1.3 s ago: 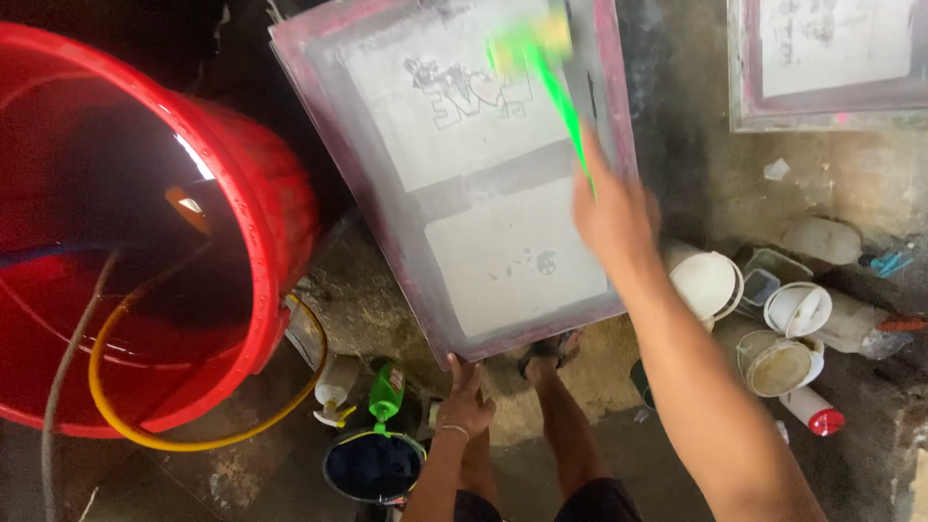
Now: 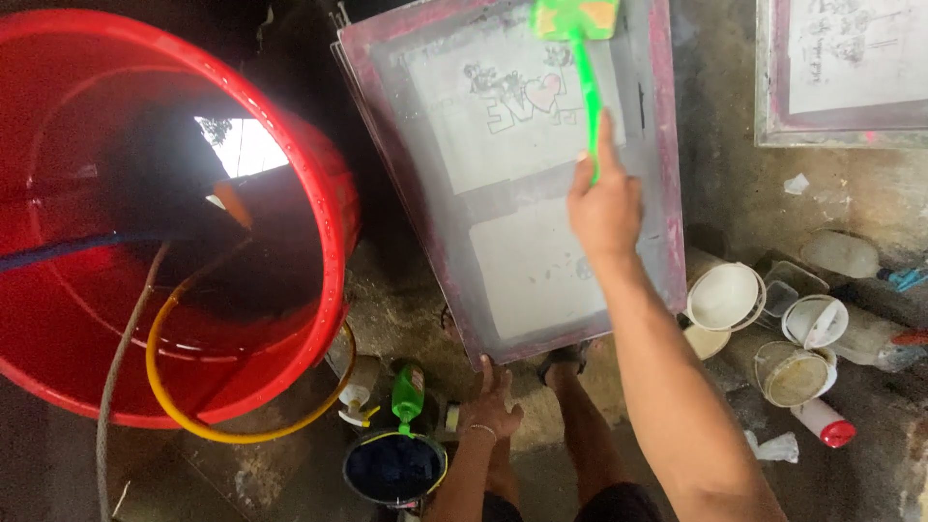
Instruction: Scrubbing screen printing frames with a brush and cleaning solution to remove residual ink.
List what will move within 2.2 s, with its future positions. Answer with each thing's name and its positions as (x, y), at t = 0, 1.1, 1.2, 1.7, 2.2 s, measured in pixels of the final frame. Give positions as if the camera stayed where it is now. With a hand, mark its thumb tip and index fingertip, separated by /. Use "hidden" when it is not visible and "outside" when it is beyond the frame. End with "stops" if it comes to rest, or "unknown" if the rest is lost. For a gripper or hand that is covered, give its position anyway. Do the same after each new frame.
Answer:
green-handled sponge brush: (584, 61) (491, 145) (484, 88) (538, 92) (572, 186)
right hand: (580, 170)/(598, 123) (525, 227)/(529, 174) (520, 189)/(523, 133) (562, 196)/(563, 145) (598, 278)/(599, 229)

